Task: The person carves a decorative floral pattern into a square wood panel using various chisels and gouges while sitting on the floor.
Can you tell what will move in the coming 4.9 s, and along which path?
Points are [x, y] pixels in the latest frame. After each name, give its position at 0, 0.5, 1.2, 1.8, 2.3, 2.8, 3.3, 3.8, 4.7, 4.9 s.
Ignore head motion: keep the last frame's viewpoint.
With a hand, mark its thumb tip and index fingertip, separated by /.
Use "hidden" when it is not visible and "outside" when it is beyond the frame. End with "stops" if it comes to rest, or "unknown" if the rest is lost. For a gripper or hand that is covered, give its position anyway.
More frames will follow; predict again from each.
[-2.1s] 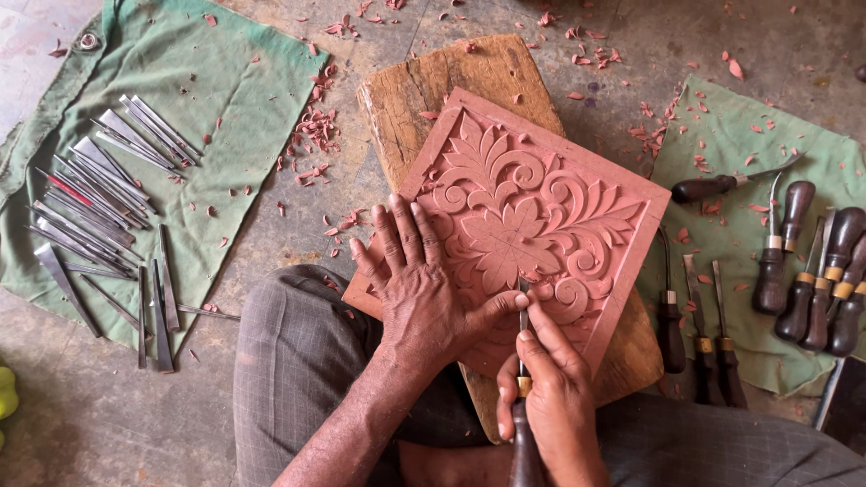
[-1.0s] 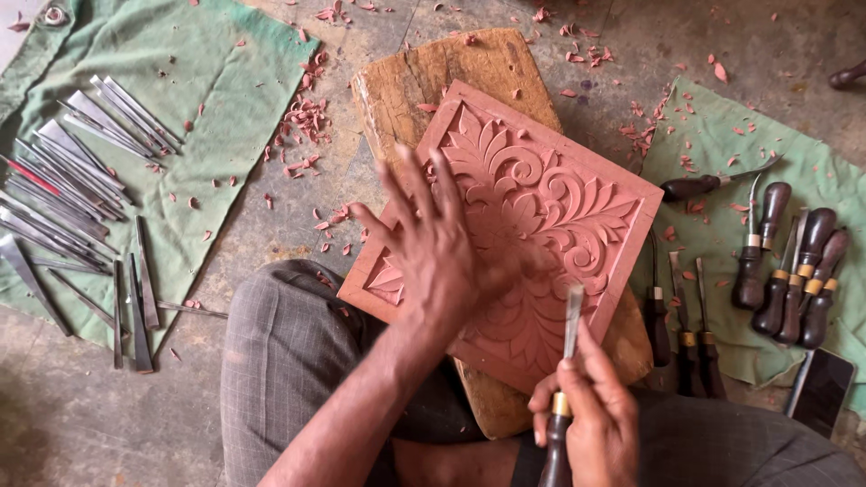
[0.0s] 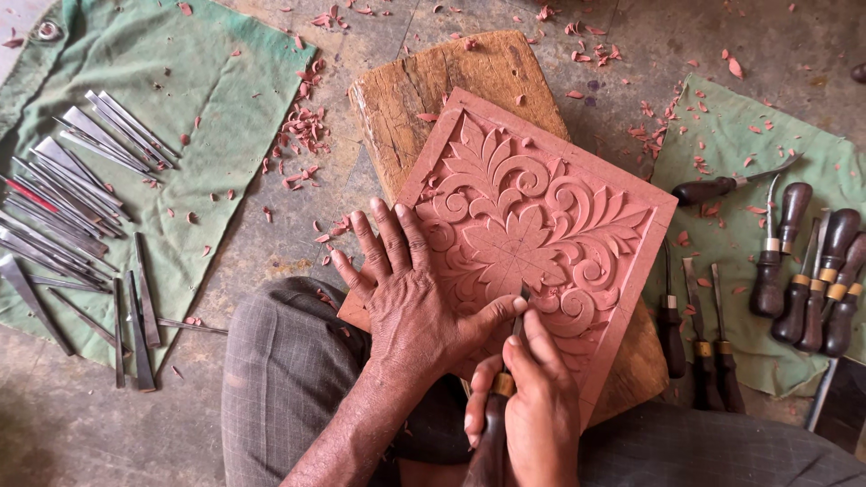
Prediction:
flat chisel with brass ferrule and dark handle: [503, 384] [549, 449] [672, 383] [638, 365] [605, 355] [678, 331] [718, 376] [851, 335] [677, 272] [677, 272]
bent gouge with silver ferrule and dark handle: [670, 302] [670, 302] [670, 302] [670, 302] [670, 302] [670, 302] [670, 302] [670, 302] [744, 266] [687, 317]
left hand: [523, 311]/[390, 210] [480, 276]/[395, 212] [578, 405]/[592, 364] [553, 388]/[561, 317] [562, 384]/[558, 313] [557, 395]/[572, 355] [602, 444]/[597, 411] [506, 421]/[501, 411] [537, 387]/[511, 344] [563, 340]/[426, 274]
right hand: [513, 333]/[517, 293] [613, 322]/[657, 277] [637, 369]/[607, 316] [616, 359]/[570, 299] [619, 342]/[569, 289] [648, 258]/[622, 219] [688, 343]/[667, 321] [777, 297]/[785, 292] [721, 261]/[707, 251] [684, 299]/[642, 280]

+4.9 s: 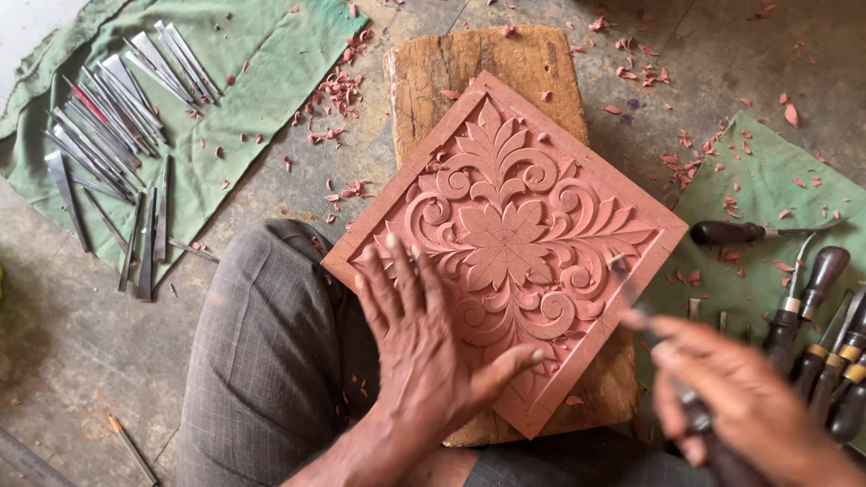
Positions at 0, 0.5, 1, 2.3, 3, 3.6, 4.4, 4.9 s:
bent gouge with silver ferrule and dark handle: [670, 365] [633, 376] [634, 366] [613, 389] [539, 403] [585, 399] [595, 392] [579, 419]
left hand: [534, 354]/[413, 250] [539, 322]/[409, 230] [535, 314]/[413, 225] [527, 310]/[420, 229] [513, 294]/[420, 229] [517, 304]/[421, 227] [512, 280]/[421, 196] [524, 326]/[399, 229]
right hand: [677, 349]/[639, 319] [604, 354]/[566, 326] [601, 349]/[562, 328] [588, 364]/[552, 335] [529, 367]/[516, 316] [563, 363]/[537, 327] [600, 360]/[597, 294] [565, 382]/[541, 346]

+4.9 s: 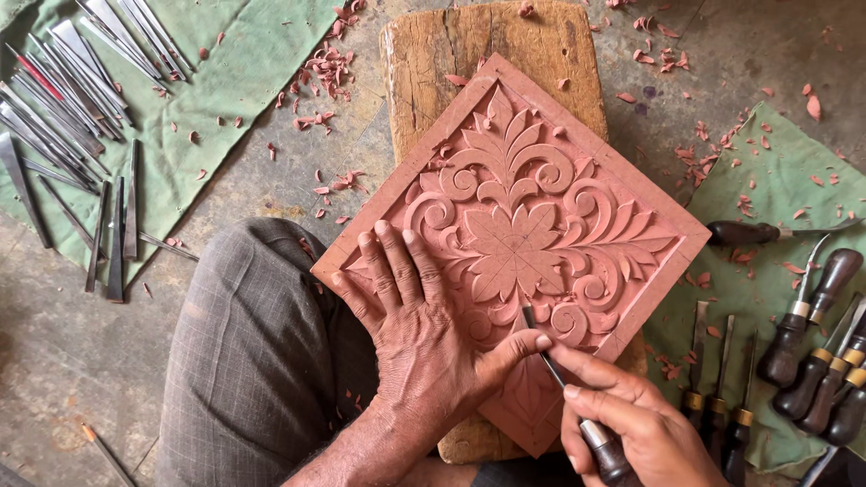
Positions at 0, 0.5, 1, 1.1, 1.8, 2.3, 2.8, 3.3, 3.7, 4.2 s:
bent gouge with silver ferrule and dark handle: [594, 432] [580, 424] [570, 419] [560, 415] [570, 418] [561, 409] [604, 430] [588, 423] [566, 417] [597, 438]
left hand: [539, 339]/[402, 234] [534, 322]/[406, 234] [528, 315]/[406, 234] [524, 311]/[405, 233] [529, 326]/[404, 232] [523, 313]/[403, 229] [532, 330]/[404, 226] [536, 323]/[403, 225] [529, 312]/[407, 228] [545, 334]/[404, 223]
right hand: [577, 391]/[549, 349] [567, 383]/[537, 336] [558, 378]/[529, 326] [547, 372]/[523, 321] [555, 376]/[530, 328] [549, 371]/[523, 315] [593, 377]/[574, 315] [564, 379]/[539, 332] [546, 371]/[525, 318] [573, 391]/[553, 341]

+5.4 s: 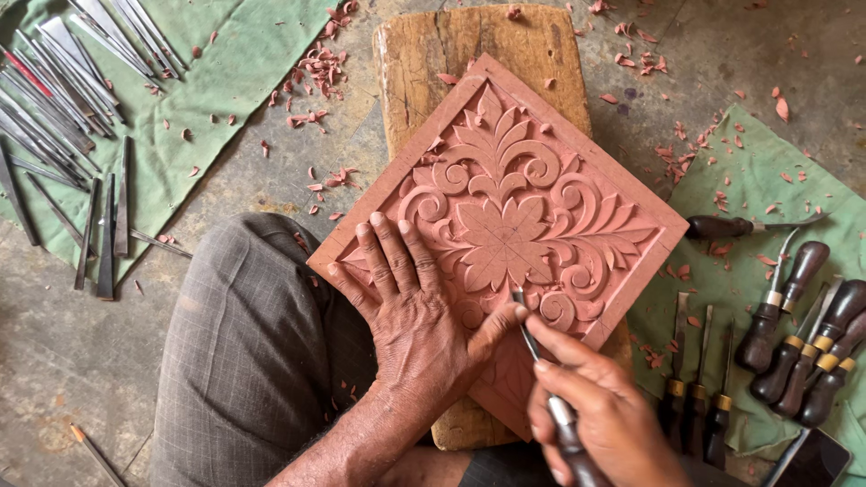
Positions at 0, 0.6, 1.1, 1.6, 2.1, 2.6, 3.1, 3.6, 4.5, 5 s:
bent gouge with silver ferrule and dark handle: [560, 411] [603, 405] [589, 409] [603, 400] [591, 411] [596, 406] [589, 414] [590, 406] [581, 401] [615, 397]
left hand: [522, 311]/[400, 226] [532, 326]/[395, 222] [528, 323]/[396, 223] [527, 323]/[396, 223] [531, 336]/[394, 222] [530, 328]/[394, 225] [529, 327]/[395, 223] [523, 319]/[395, 225] [523, 324]/[396, 225] [514, 361]/[393, 233]
right hand: [537, 365]/[519, 319] [578, 374]/[548, 333] [559, 376]/[535, 331] [576, 372]/[548, 332] [570, 366]/[555, 313] [565, 367]/[547, 326] [559, 371]/[545, 319] [556, 366]/[543, 325] [565, 364]/[561, 291] [597, 358]/[598, 288]

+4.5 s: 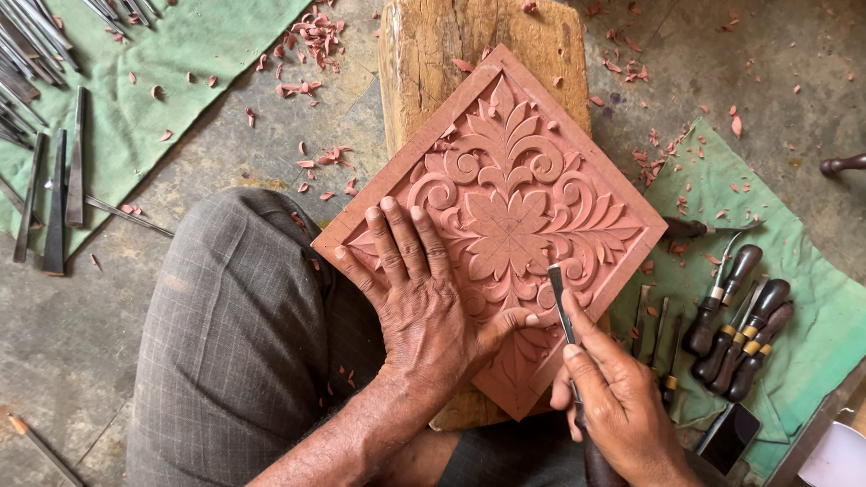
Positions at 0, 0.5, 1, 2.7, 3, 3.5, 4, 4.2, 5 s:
square carved reddish wood panel: [497, 231] [509, 239] [527, 258] [498, 238] [502, 233] stops
bent gouge with silver ferrule and dark handle: [579, 390] [606, 386] outside outside [507, 433] [515, 382] [496, 397] [493, 394] [486, 398]
left hand: [529, 317]/[410, 215] [523, 351]/[415, 222] [344, 364]/[219, 278] [427, 394]/[389, 293] [438, 327]/[399, 259] [439, 299]/[404, 257] [429, 296]/[397, 256] stops
right hand: [566, 355]/[561, 287] [592, 350]/[591, 285] [744, 475]/[747, 442] outside/[653, 432] [481, 387]/[473, 324] [487, 355]/[456, 321] [469, 362]/[447, 322] [466, 363]/[445, 324] [461, 369]/[444, 323]

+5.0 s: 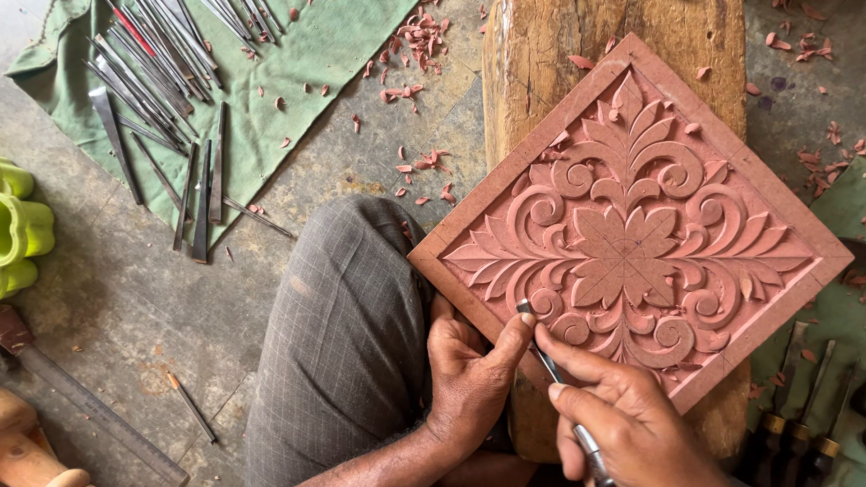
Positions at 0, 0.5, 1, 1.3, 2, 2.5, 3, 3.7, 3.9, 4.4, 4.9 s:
square carved reddish wood panel: [628, 254] [624, 254] [623, 256] [621, 255] [620, 260] [610, 268] [649, 294] [642, 243] [637, 236] [662, 267] [644, 284]
bent gouge with silver ferrule and dark handle: [585, 438] [560, 436] [576, 437] [549, 433] [597, 440] [657, 449] outside [785, 403] [828, 381] [841, 460] outside
left hand: [525, 319]/[494, 279] [521, 311]/[497, 284] [523, 315]/[507, 290] [514, 312]/[495, 286] [527, 327]/[490, 274] [485, 325]/[489, 294] [511, 378]/[490, 356] [531, 181]/[494, 196] [517, 192]/[486, 207] [620, 274]/[662, 196] [665, 264]/[634, 167]
right hand: [558, 402]/[539, 345] [542, 393]/[532, 335] [553, 399]/[536, 338] [527, 384]/[522, 321] [562, 400]/[540, 339] [654, 403]/[660, 316] outside/[645, 485] [765, 392]/[787, 371] [804, 363]/[819, 341] [857, 448]/[859, 414] outside

